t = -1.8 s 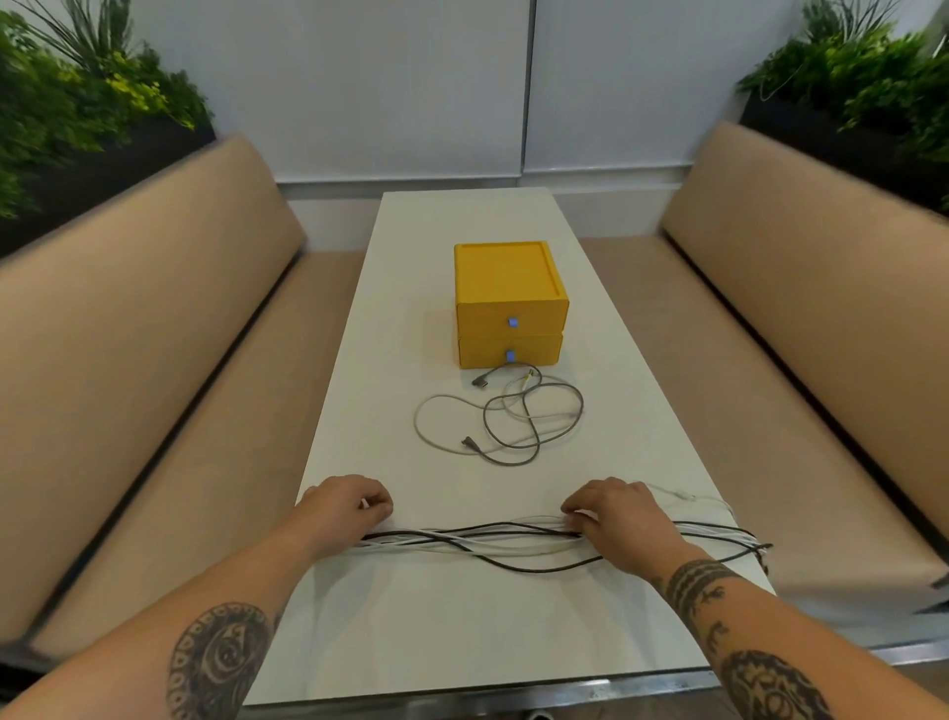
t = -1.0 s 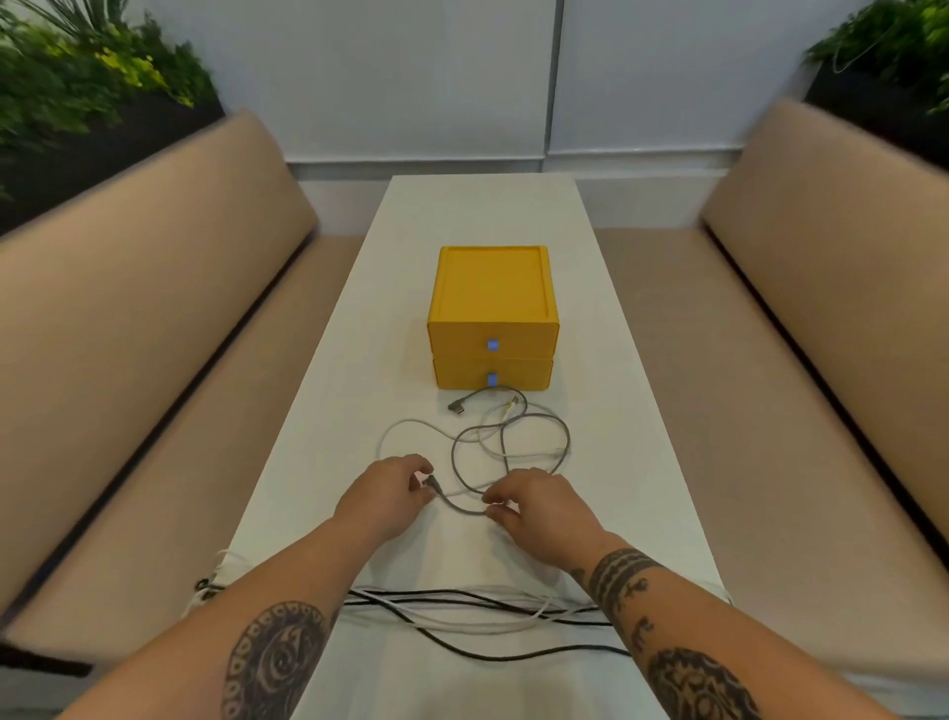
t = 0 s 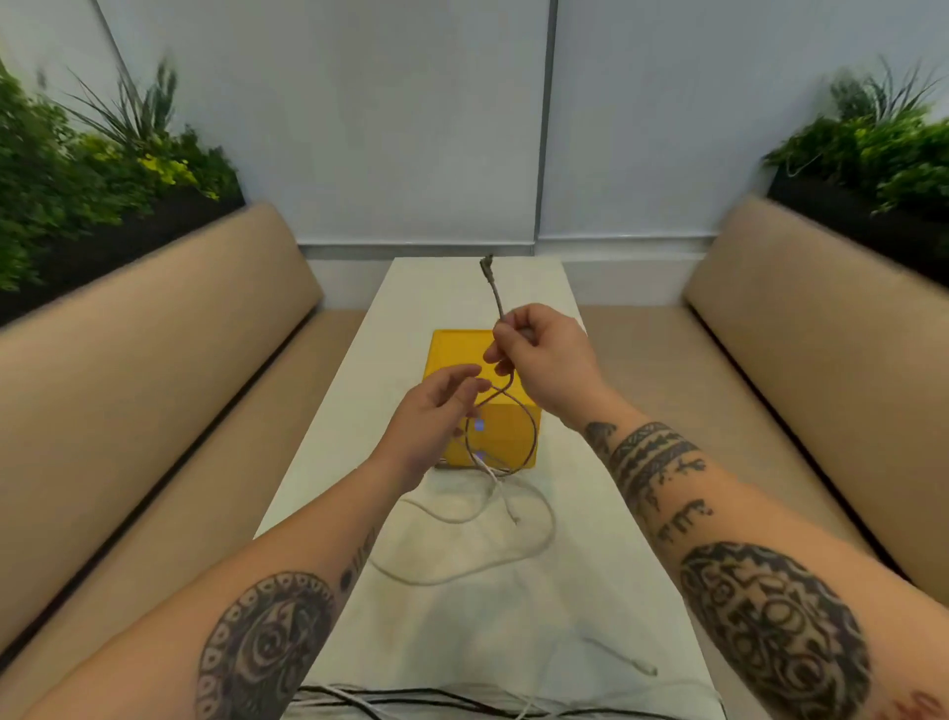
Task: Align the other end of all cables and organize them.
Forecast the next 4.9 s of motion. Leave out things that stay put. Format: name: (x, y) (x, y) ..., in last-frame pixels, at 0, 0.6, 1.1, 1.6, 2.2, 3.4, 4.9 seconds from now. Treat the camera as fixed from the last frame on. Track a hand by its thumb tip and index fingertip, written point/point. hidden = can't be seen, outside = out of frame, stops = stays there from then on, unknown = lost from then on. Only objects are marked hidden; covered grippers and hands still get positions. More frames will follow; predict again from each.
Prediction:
dark gray cable with angled plugs: (526, 411) (504, 344) (525, 325) (523, 310) (574, 463) (580, 443) (446, 443)
left hand: (473, 377)/(482, 370) (487, 365)/(501, 377) (501, 310)/(507, 326) (447, 340)/(459, 357) (496, 325)/(507, 344) (425, 349)/(429, 372) (150, 419)/(165, 420)
right hand: (500, 330)/(496, 337) (604, 164)/(602, 168) (564, 308)/(567, 308) (619, 276)/(599, 291) (508, 335)/(506, 357) (580, 366)/(573, 352) (649, 477)/(639, 492)

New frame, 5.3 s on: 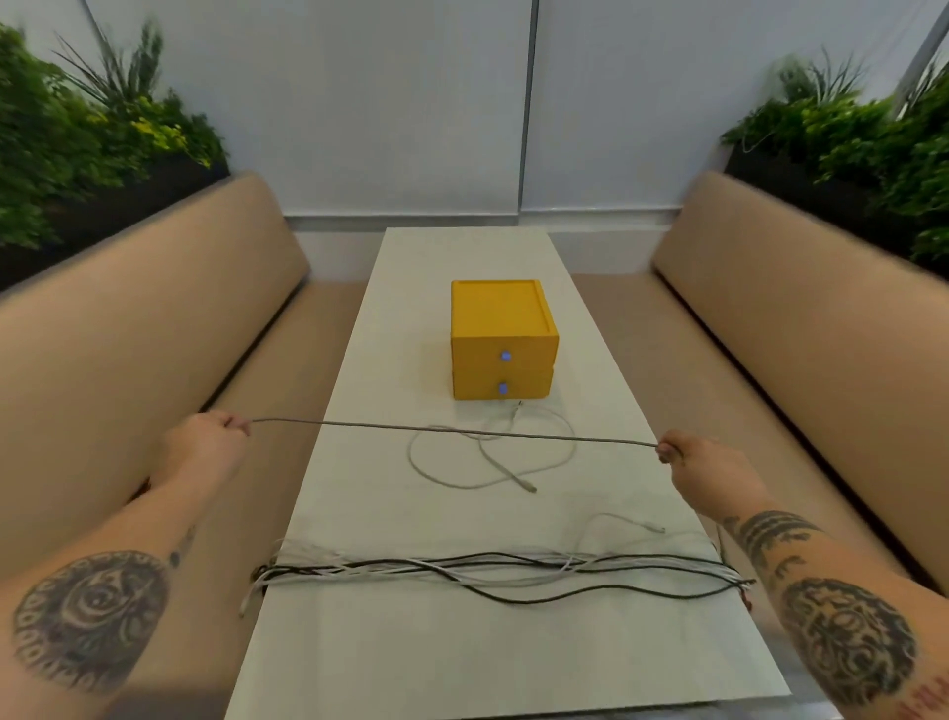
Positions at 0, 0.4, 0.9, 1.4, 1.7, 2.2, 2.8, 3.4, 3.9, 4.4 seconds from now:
dark gray cable with angled plugs: (489, 434) (469, 459) (478, 510) (515, 535) (518, 528) (497, 530) stops
white charging cable: (480, 485) (480, 485) (480, 485) (480, 485) (480, 485) (480, 485) (480, 485) (510, 457) (559, 423) (560, 405)
right hand: (670, 453)/(663, 463) (629, 435)/(620, 437) (624, 529)/(613, 538) (714, 543)/(670, 528) (711, 532)/(665, 502) (618, 526)/(600, 515) (523, 483)/(529, 472) (531, 404)/(534, 410) (560, 221)/(557, 219) (560, 209)/(547, 237)

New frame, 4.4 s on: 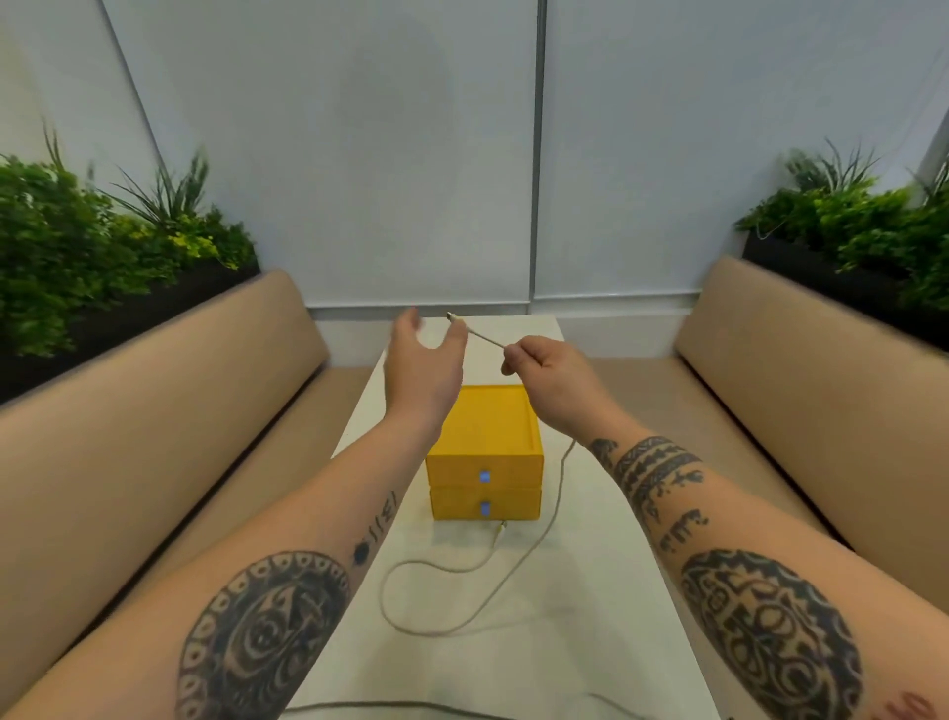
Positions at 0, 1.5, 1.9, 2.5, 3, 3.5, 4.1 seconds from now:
white charging cable: (519, 564) (648, 499) (494, 396) (456, 492) (417, 692) outside hidden
left hand: (454, 321)/(430, 314) (461, 316)/(467, 303) (403, 376)/(419, 398) (253, 478)/(252, 498) (219, 640)/(210, 667) outside/(283, 696) outside
right hand: (511, 342)/(501, 369) (520, 358)/(524, 385) (517, 392)/(526, 424) (670, 505)/(682, 538) (630, 707)/(616, 711) outside/(458, 671) outside

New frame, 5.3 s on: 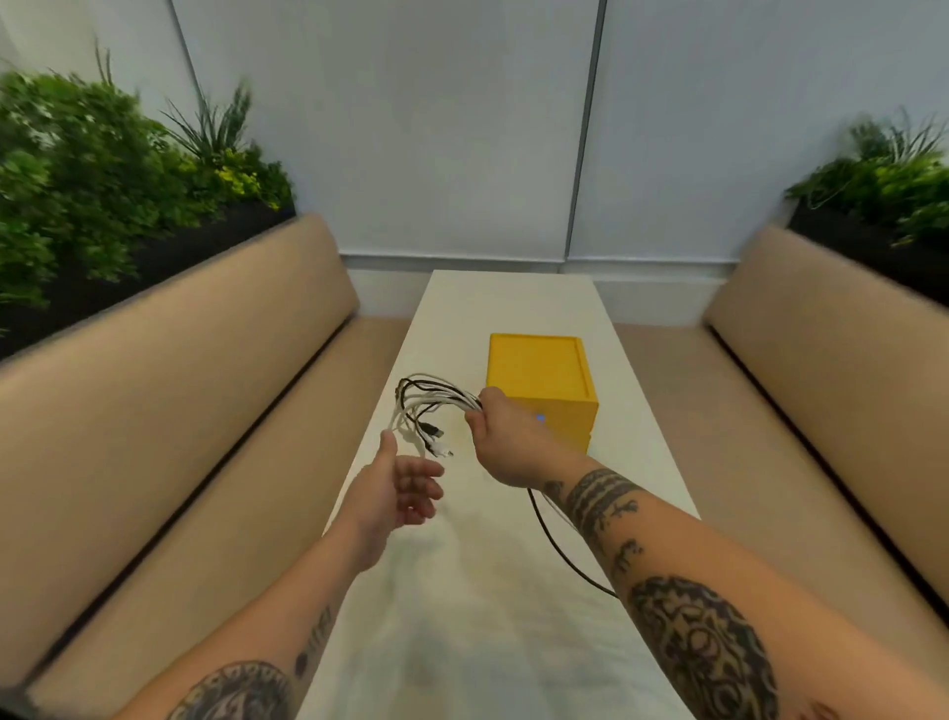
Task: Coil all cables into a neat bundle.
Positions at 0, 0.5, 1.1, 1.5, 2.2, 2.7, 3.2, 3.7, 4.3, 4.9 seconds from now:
bundle of black and white cables: (534, 493) (651, 547) (602, 570) (575, 622) (599, 632) (570, 602) (575, 594) (568, 598) (597, 564) (602, 577)
left hand: (388, 432)/(439, 474) (523, 363)/(540, 371) (564, 460)/(573, 474) (519, 526)/(531, 547) (531, 531)/(547, 548) (519, 492)/(538, 503) (524, 479)/(540, 487) (544, 496)/(557, 496) (505, 454)/(523, 455) (498, 458)/(513, 461)
right hand: (472, 411)/(482, 421) (552, 479)/(555, 473) (599, 420)/(583, 436) (544, 488)/(560, 475) (627, 447)/(604, 442) (561, 477)/(545, 493) (557, 514)/(543, 521) (561, 528)/(568, 567) (647, 506)/(650, 531) (635, 487)/(643, 514)

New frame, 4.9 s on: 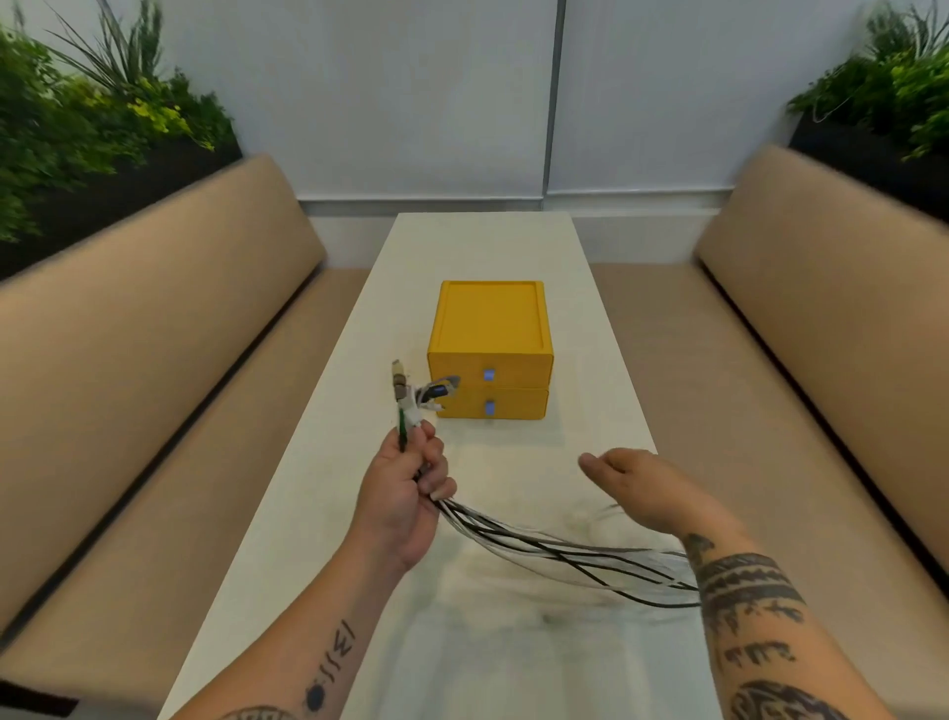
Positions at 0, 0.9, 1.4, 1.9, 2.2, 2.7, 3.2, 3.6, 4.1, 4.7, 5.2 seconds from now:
bundle of black and white cables: (541, 549) (557, 579) (563, 583) (563, 585) (573, 580) (577, 598) (576, 581) (576, 582) (579, 588) (573, 570) (572, 567)
left hand: (419, 428)/(433, 431) (498, 478)/(506, 487) (501, 477)/(507, 488) (505, 487)/(509, 497) (500, 479)/(498, 492) (528, 500)/(531, 514) (518, 488)/(515, 498) (530, 496)/(528, 508) (535, 500)/(540, 507) (513, 454)/(522, 467) (508, 453)/(535, 467)
right hand: (577, 453)/(589, 479) (517, 362)/(524, 349) (495, 407)/(483, 418) (511, 427)/(493, 420) (534, 437)/(528, 433) (527, 409)/(523, 409) (548, 434)/(535, 431) (546, 420)/(533, 405) (541, 431)/(525, 416) (558, 409)/(571, 395) (561, 418)/(576, 399)

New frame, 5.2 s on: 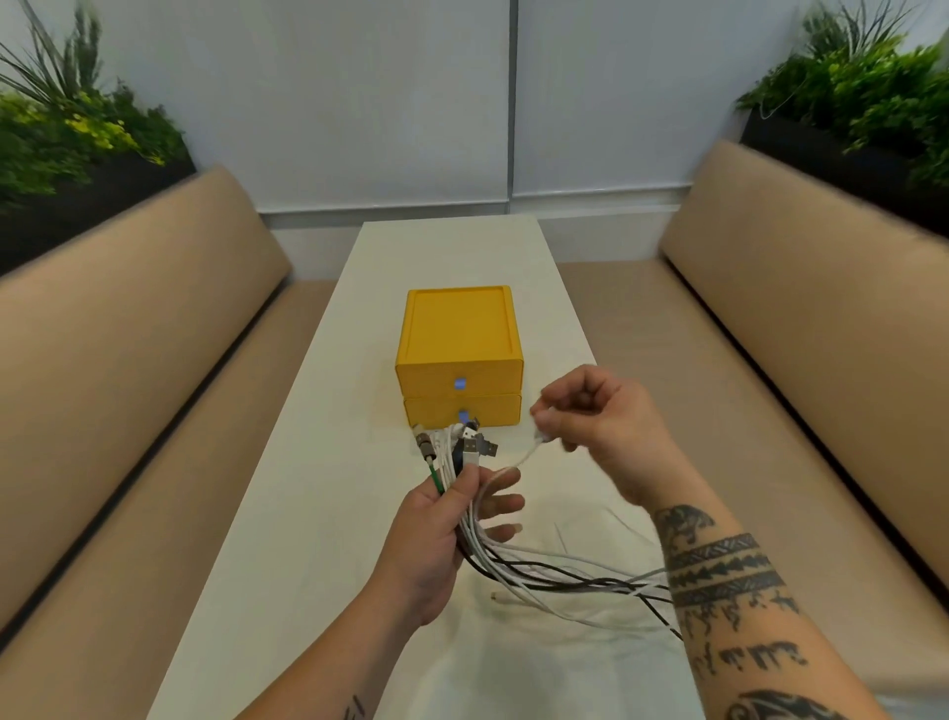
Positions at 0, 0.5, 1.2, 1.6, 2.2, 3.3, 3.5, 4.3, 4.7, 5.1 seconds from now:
bundle of black and white cables: (549, 579) (546, 574) (528, 535) (496, 539) (541, 587) (561, 580) (565, 580) (572, 591) (569, 587) (578, 589)
left hand: (478, 466)/(507, 478) (477, 465)/(502, 481) (451, 435)/(472, 435) (431, 448)/(448, 461) (493, 504)/(505, 518) (531, 511)/(538, 514) (533, 516)/(542, 517) (528, 517)/(535, 534) (528, 510)/(532, 528) (544, 520)/(545, 535)
right hand: (529, 426)/(543, 406) (487, 442)/(496, 428) (476, 436)/(486, 440) (478, 499)/(488, 532) (482, 406)/(481, 397) (508, 402)/(510, 413) (507, 395)/(511, 410) (499, 446)/(504, 445) (531, 388)/(515, 424) (485, 447)/(501, 437)

